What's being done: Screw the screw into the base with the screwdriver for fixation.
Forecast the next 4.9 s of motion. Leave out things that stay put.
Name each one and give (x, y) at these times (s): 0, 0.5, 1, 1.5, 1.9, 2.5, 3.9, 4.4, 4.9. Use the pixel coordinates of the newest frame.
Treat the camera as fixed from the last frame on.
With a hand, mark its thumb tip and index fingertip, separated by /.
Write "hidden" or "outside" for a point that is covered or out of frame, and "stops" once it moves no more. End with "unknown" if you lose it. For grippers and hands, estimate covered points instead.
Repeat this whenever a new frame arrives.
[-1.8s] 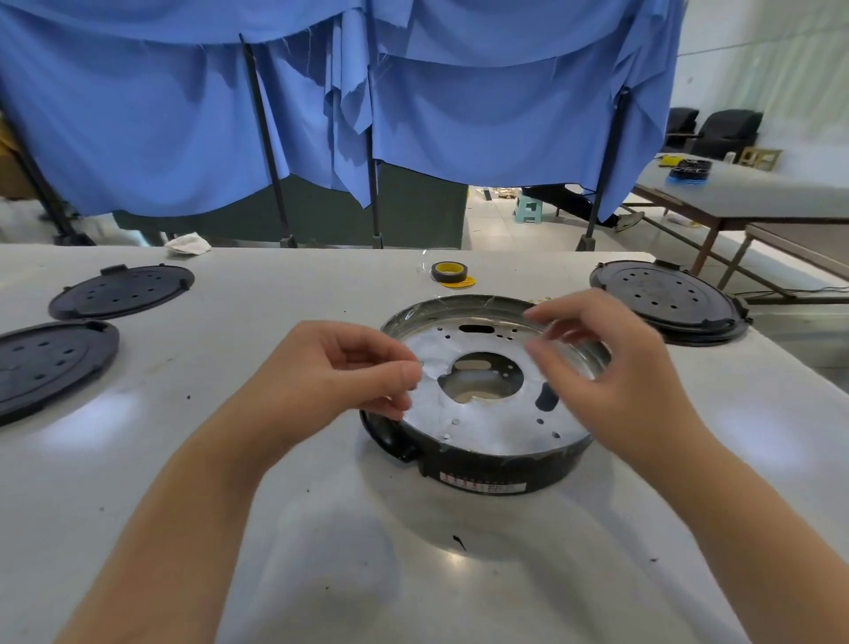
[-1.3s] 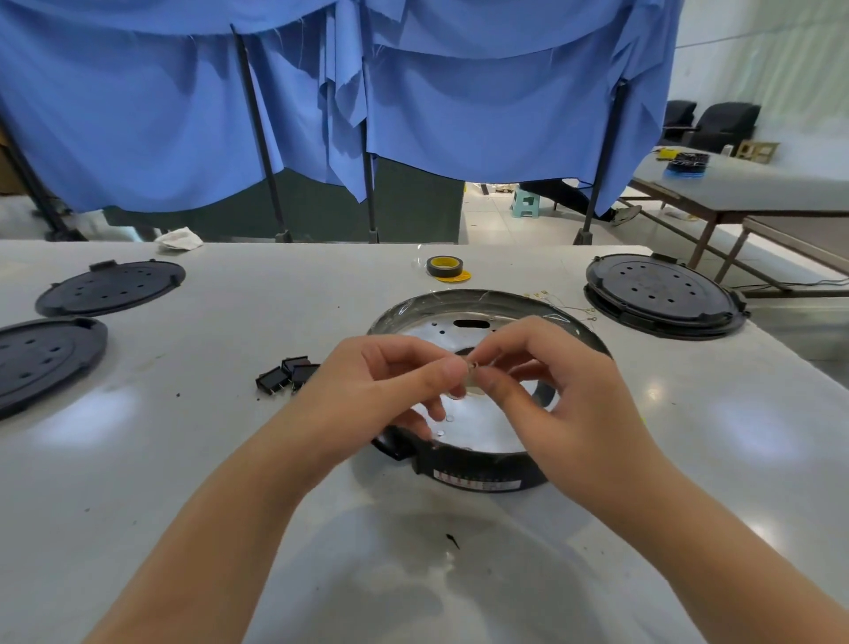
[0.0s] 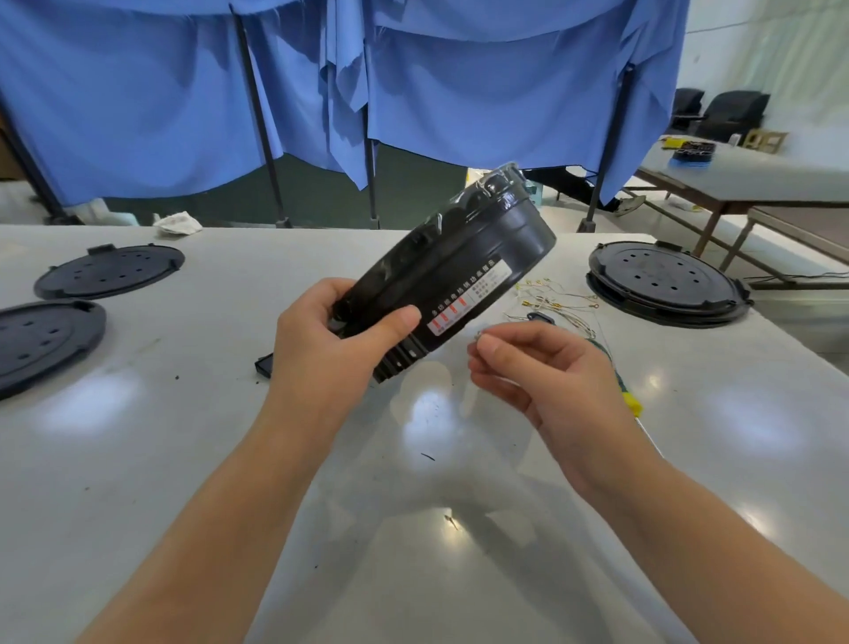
round black housing with metal plate: (444, 272) (457, 279) (462, 281) (480, 333) (483, 371) (488, 379) stops
long silver screw: hidden hidden hidden hidden (342, 361) (342, 361) hidden (461, 325) (501, 429)
left hand: (413, 309)/(389, 298) (435, 316)/(411, 307) (440, 319)/(413, 310) (491, 370)/(445, 361) (505, 453)/(428, 428) (503, 471)/(429, 437) (343, 333)/(347, 332) (455, 305)/(452, 290) (512, 415)/(521, 398)
right hand: (489, 349)/(477, 339) (489, 341)/(486, 334) (497, 340)/(479, 335) (554, 414)/(494, 408) (540, 474)/(500, 458) (625, 497)/(573, 440) (608, 379)/(601, 363) (603, 382)/(599, 368) (601, 381)/(600, 378)

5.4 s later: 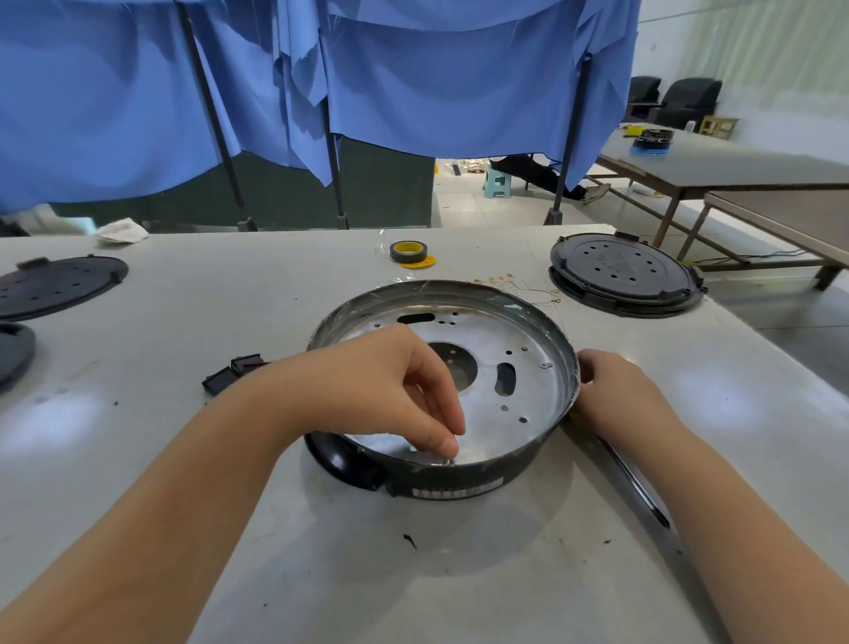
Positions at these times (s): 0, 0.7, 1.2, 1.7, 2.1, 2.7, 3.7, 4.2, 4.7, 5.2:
green and yellow screwdriver: (608, 447) (620, 385) (524, 285) (451, 293) (438, 304) (430, 314) (421, 305) (427, 311) (405, 312) (396, 309)
left hand: (463, 453)/(465, 437) (460, 449)/(463, 455) (450, 452)/(464, 449) (451, 453)/(468, 453) (460, 460)/(446, 453) (444, 444)/(460, 429) (459, 390)/(476, 369) (464, 408)/(460, 389) (461, 411)/(484, 376) (448, 409)/(467, 390)
right hand: (562, 379)/(558, 377) (598, 321)/(587, 342) (531, 212)/(497, 222) (465, 226)/(419, 212) (454, 234)/(408, 220) (420, 301)/(428, 205) (473, 308)/(417, 239) (384, 318)/(427, 264) (445, 333)/(421, 278) (451, 318)/(411, 256)

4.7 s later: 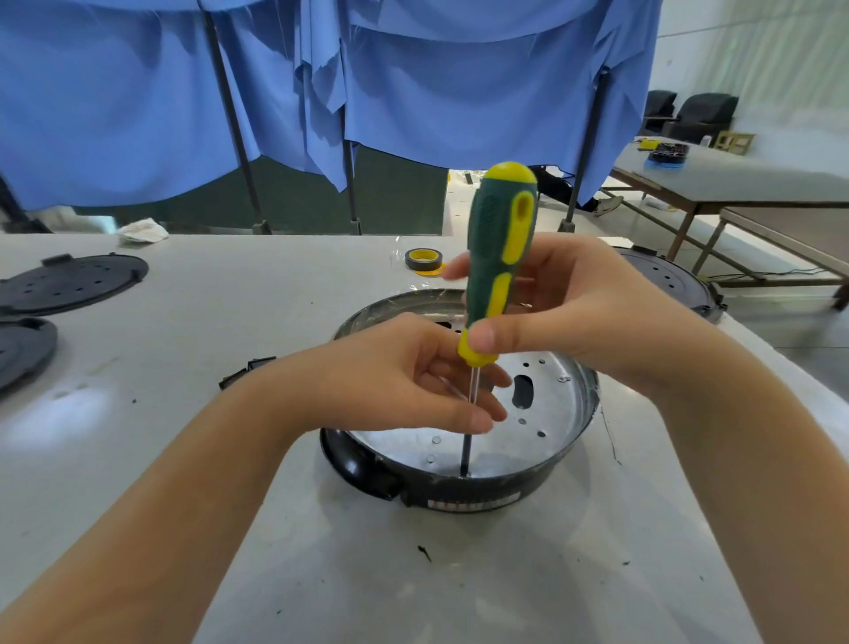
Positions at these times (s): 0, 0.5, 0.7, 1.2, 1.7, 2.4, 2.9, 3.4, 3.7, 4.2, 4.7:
left hand: (482, 423)/(506, 389) (467, 420)/(487, 402) (482, 429)/(501, 402) (474, 421)/(502, 399) (482, 431)/(477, 418) (494, 435)/(481, 418) (486, 417)/(495, 415) (491, 423)/(495, 425) (471, 493)/(441, 483) (475, 483)/(432, 485) (474, 481)/(434, 481)
right hand: (473, 344)/(448, 288) (477, 329)/(436, 266) (477, 344)/(448, 291) (483, 334)/(436, 261) (414, 344)/(470, 296) (423, 340)/(480, 300) (484, 339)/(466, 281) (474, 243)/(423, 165) (471, 248)/(478, 234) (443, 233)/(453, 243) (438, 235)/(531, 218)

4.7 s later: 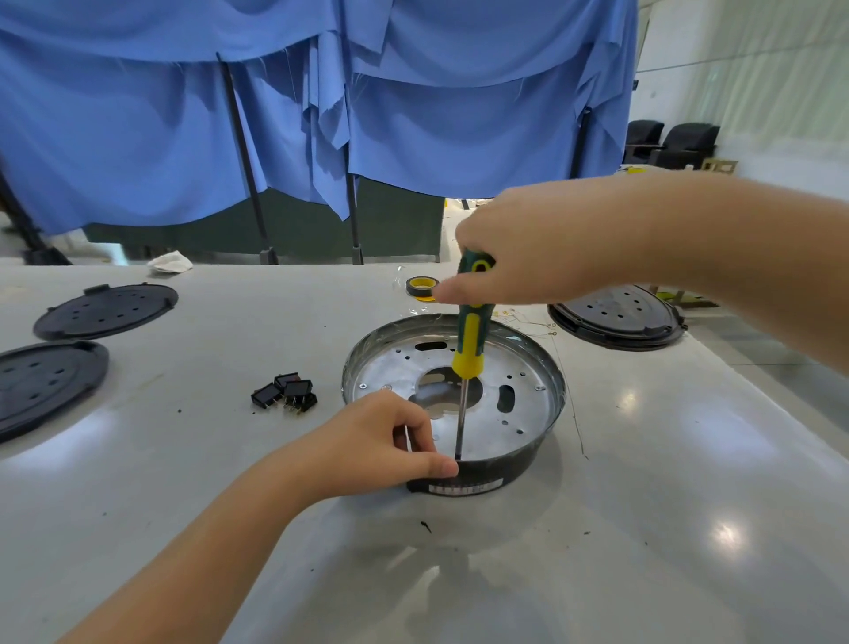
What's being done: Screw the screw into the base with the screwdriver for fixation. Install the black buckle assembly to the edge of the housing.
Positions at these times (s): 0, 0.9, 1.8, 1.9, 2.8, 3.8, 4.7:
round black housing with metal plate: (454, 402) (451, 402) (455, 403) (456, 403) (457, 392) (455, 309) (443, 422)
green and yellow screwdriver: (468, 352) (460, 353) (500, 299) (537, 261) (592, 387) hidden (558, 371)
left hand: (462, 463)/(432, 466) (460, 465)/(430, 464) (460, 482)/(434, 460) (462, 486)/(440, 459) (462, 452)/(457, 450) (351, 294)/(382, 292) (369, 388)/(354, 400)
right hand: (433, 282)/(496, 270) (442, 280)/(458, 281) (513, 205)/(555, 248) (579, 189)/(589, 228) (586, 408)/(614, 400) (554, 328)/(547, 318) (534, 390)/(526, 387)

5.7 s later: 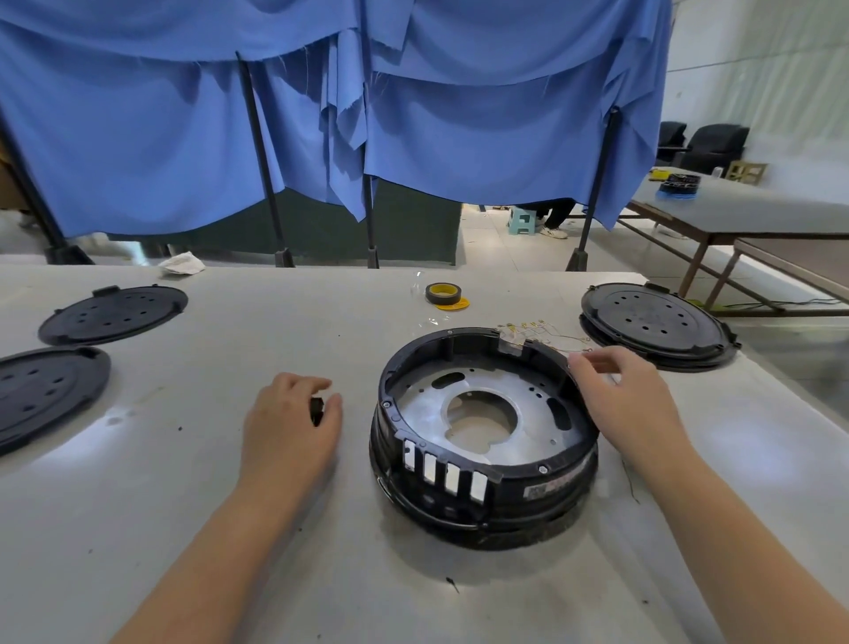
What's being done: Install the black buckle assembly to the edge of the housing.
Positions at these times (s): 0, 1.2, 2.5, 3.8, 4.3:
round black housing with metal plate: (484, 436) (488, 440) (484, 439) (502, 441) (498, 442)
black buckle switch with red face: (316, 408) (434, 436) (394, 446) (450, 467) (446, 465)
left hand: (334, 395)/(328, 386) (423, 468)/(441, 404) (392, 458)/(399, 433) (468, 487)/(455, 415) (461, 482)/(458, 447)
right hand: (572, 352)/(573, 355) (456, 463)/(460, 417) (447, 474)/(441, 455) (504, 470)/(492, 467) (454, 468)/(468, 470)

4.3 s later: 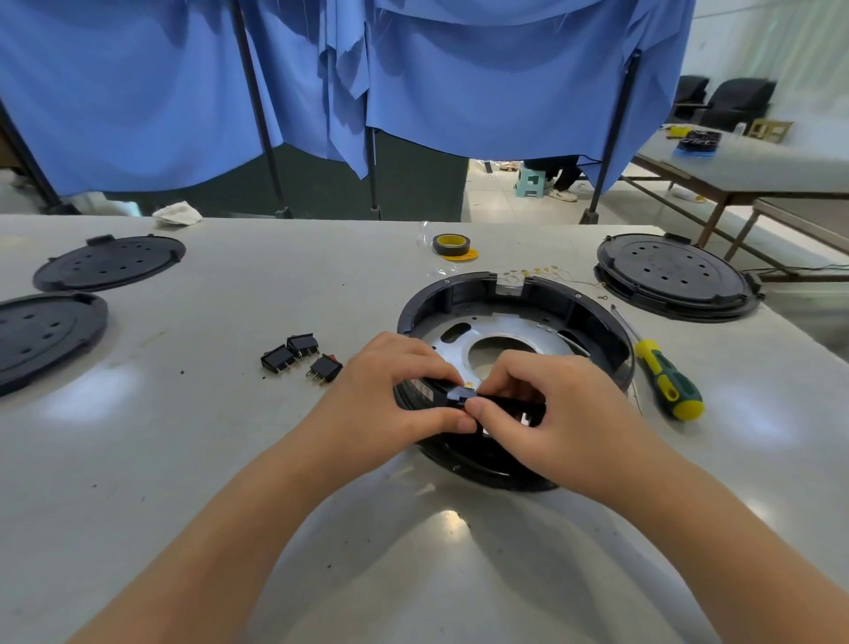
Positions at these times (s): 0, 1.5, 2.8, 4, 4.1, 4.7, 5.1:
round black housing with metal plate: (515, 378) (504, 359) (510, 362) stops
black buckle switch with red face: (459, 401) (440, 385) stops
black buckle switch with red face: (325, 368) (326, 369) (447, 375) (465, 396) stops
left hand: (474, 420)/(471, 384) (352, 370)/(334, 359) (445, 391)/(435, 369) (471, 420)/(448, 410) (476, 420)/(451, 411) (471, 409)/(450, 407) (475, 412)/(445, 350)
right hand: (468, 403)/(482, 407) (484, 392)/(486, 383) (488, 389)/(477, 364) (492, 389)/(474, 370) (493, 390)/(475, 371) (492, 391)/(476, 373) (463, 405)/(474, 374)

